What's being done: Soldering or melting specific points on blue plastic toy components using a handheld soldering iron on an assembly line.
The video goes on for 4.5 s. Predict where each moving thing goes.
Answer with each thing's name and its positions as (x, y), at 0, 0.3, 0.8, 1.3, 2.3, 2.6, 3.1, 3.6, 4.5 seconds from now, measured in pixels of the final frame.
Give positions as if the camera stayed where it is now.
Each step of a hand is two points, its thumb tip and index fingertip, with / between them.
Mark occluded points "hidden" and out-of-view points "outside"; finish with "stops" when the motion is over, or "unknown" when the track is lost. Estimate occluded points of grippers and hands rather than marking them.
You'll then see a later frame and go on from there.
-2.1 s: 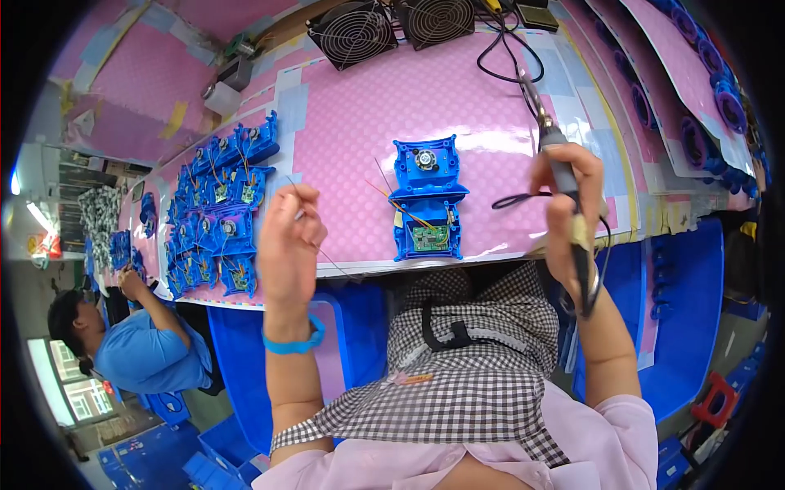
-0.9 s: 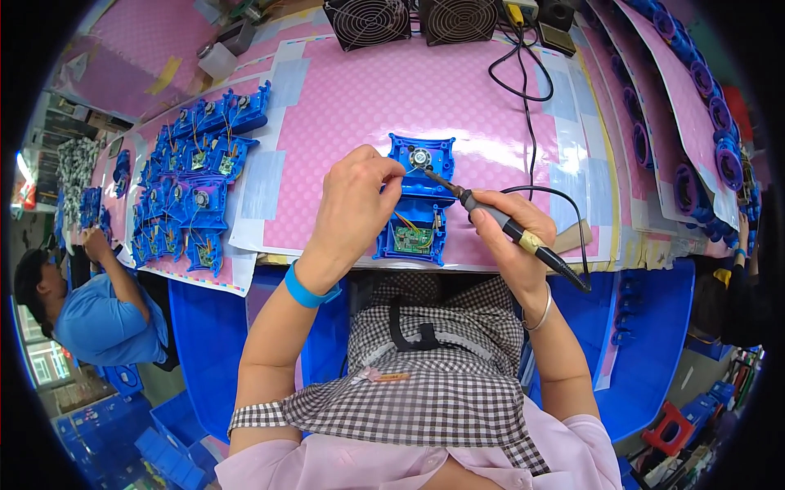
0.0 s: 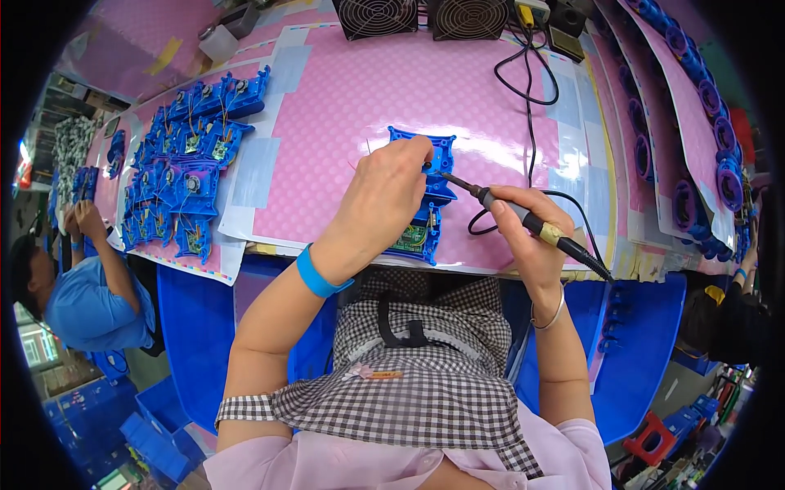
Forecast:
soldering iron: (515, 212) (522, 213) (514, 211) (517, 214) (529, 215) (535, 211) (525, 197) (528, 217) (500, 211)
left hand: (419, 171)/(424, 157) (361, 149)/(363, 142) (398, 164)/(395, 158) (418, 179)/(418, 174) (420, 179)/(419, 172) (418, 171)/(416, 160) (373, 169)/(365, 179) (384, 174)/(381, 169) (402, 175)/(404, 165)
right hand: (494, 205)/(495, 190) (503, 205)/(503, 190) (496, 205)/(495, 189) (499, 207)/(500, 190) (515, 213)/(518, 194) (516, 211)/(526, 190) (517, 200)/(517, 174) (520, 218)/(516, 201) (482, 205)/(483, 188)

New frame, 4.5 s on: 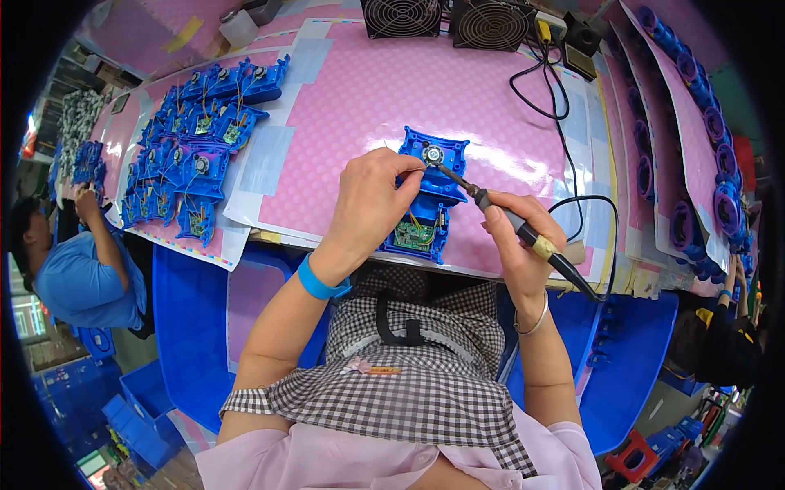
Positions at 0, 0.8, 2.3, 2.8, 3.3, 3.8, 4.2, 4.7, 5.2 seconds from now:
soldering iron: (508, 217) (465, 213) (478, 179) (559, 159) (503, 184) (550, 233) (526, 218) (523, 223) (538, 219)
blue housing half with circuit board: (418, 227) (412, 223) (283, 114) stops
blue housing half with speaker: hidden hidden (475, 146) (510, 141) (464, 152) (483, 157) stops
blue housing half with circuit board: hidden hidden (519, 184) (454, 203) (434, 224) (455, 227) stops
left hand: (414, 174)/(416, 165) (302, 153)/(310, 152) (358, 184)/(360, 189) (426, 189)/(387, 195) (409, 216)/(381, 236) (402, 168)/(416, 157) (424, 171)/(428, 164) (431, 167)/(437, 160) (452, 165)/(463, 149)
right hand: (491, 209)/(493, 193) (425, 265)/(451, 225) (440, 204)/(468, 178) (531, 132)/(547, 126) (479, 193)/(490, 191) (541, 225)/(538, 209) (512, 210)/(511, 193) (508, 212)/(508, 194) (523, 209)/(523, 194)

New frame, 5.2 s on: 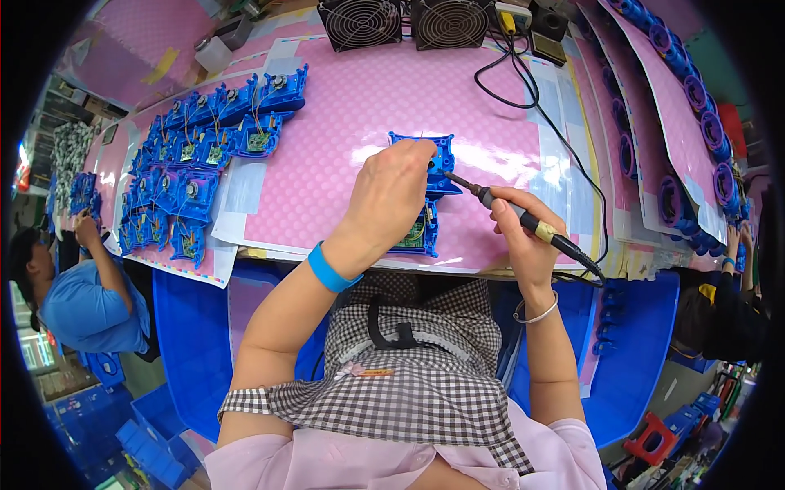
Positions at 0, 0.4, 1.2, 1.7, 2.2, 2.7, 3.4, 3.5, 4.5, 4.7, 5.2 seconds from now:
soldering iron: (513, 211) (514, 209) (519, 210) (516, 210) (516, 215) (529, 216) (526, 211) (522, 213) (499, 209) (523, 204) (530, 210)
left hand: (420, 167)/(430, 150) (425, 165)/(431, 152) (399, 161)/(395, 157) (424, 178)/(423, 170) (423, 176)/(421, 170) (426, 176)/(424, 171) (413, 169)/(409, 160) (411, 169)/(407, 160) unknown
right hand: (496, 202)/(495, 188) (495, 203)/(495, 190) (502, 202)/(502, 186) (499, 201)/(499, 185) (500, 207)/(497, 194) (511, 209)/(511, 197) (510, 205)/(510, 190) (506, 205)/(505, 190) (479, 200)/(478, 186) (505, 197)/(502, 182) (507, 206)/(510, 197)

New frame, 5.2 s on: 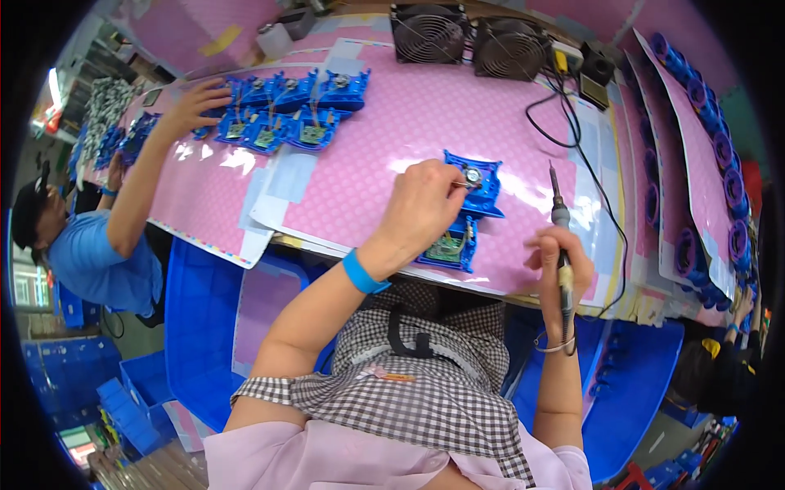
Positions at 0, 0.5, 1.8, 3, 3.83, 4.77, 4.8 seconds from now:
soldering iron: (562, 243) (421, 138) (737, 219) (522, 215) (529, 241) (545, 237) (545, 237)
blue housing half with speaker: (473, 178) (406, 101) (272, 78) hidden hidden hidden hidden
blue housing half with circuit board: (450, 244) (386, 148) (258, 124) hidden hidden hidden hidden
blue housing half with speaker: hidden hidden (737, 204) (478, 174) stops
blue housing half with circuit board: hidden hidden (741, 191) (450, 231) (456, 239) stops
left hand: (459, 190)/(456, 181) (301, 190)/(321, 205) (278, 185)/(296, 170) (426, 229)/(404, 233) (433, 185)/(440, 177) (459, 186)/(465, 177) (459, 186)/(466, 177)
right hand: (542, 236)/(545, 228) (399, 176)/(411, 141) (728, 217)/(736, 210) (508, 216)/(510, 215) (515, 231)/(513, 215) (533, 228)/(531, 213) (532, 228)/(529, 214)

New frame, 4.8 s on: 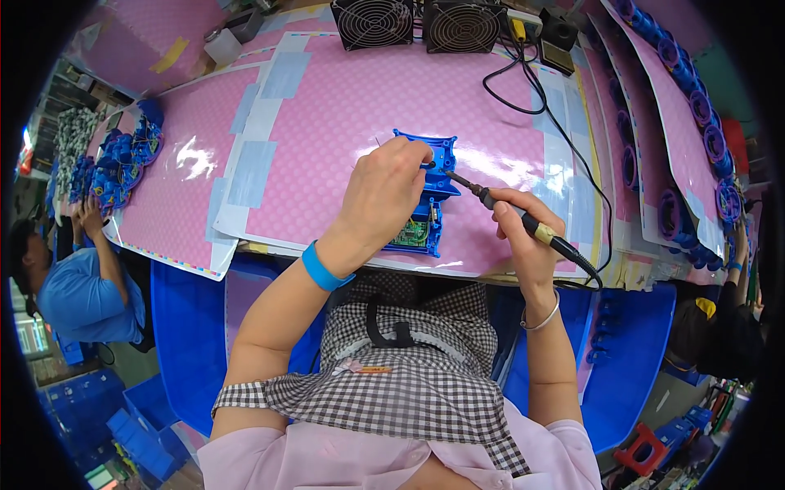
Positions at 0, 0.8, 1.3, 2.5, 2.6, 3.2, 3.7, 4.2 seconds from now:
soldering iron: (515, 212) (513, 212) (514, 213) (520, 218) (517, 217) (523, 218) (524, 218) (550, 219)
left hand: (417, 169)/(423, 159) (393, 164)/(387, 159) (422, 178)/(420, 172) (424, 180)/(423, 175) unknown
right hand: (499, 204)/(495, 190) (499, 207)/(494, 192) (499, 206)/(495, 192) (504, 210)/(501, 196) (502, 210)/(500, 196) (508, 210)/(504, 195) (509, 210)/(506, 196) (529, 212)/(535, 196)

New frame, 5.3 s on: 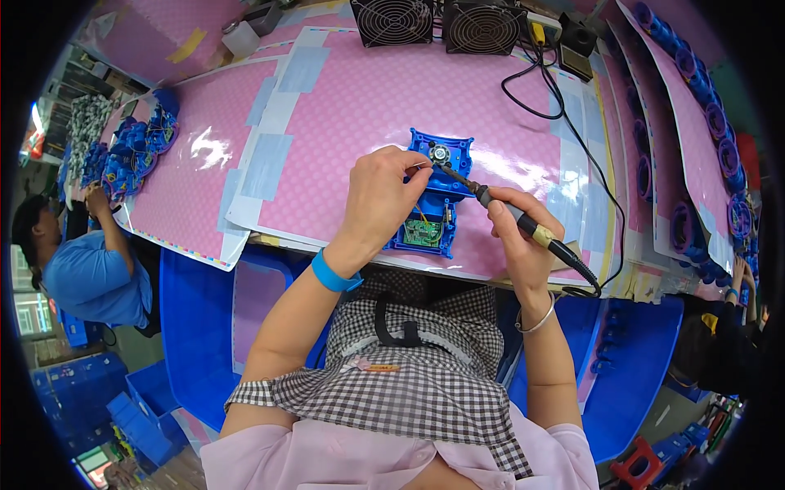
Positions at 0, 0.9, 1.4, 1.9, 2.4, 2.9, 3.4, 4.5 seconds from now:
soldering iron: (512, 212) (733, 225) (728, 181) (722, 153) (511, 174) (525, 166) (546, 175) (533, 231)
blue housing half with speaker: (440, 156) (440, 156) (385, 143) (205, 105) (198, 106) stops
blue housing half with circuit board: (424, 224) (433, 224) (364, 173) (169, 138) (176, 144) stops
blue housing half with speaker: hidden hidden hidden hidden (452, 194) (458, 167) (481, 155) (448, 163)
blue housing half with circuit board: hidden hidden hidden hidden (438, 162) (448, 240) (433, 248) (428, 229)
left hand: (426, 171)/(423, 162) (419, 175)/(411, 165) (377, 185)/(372, 170) (196, 124)/(197, 124) (348, 184)/(341, 205) (432, 187)/(406, 206) (410, 249)/(381, 255) (400, 148)/(415, 140)
right hand: (493, 203)/(495, 187) (741, 182)/(737, 167) (729, 152)/(733, 147) (711, 119)/(719, 111) (475, 188)/(486, 159) (483, 156)/(504, 155) (514, 165)/(531, 161) (517, 223)/(516, 205)

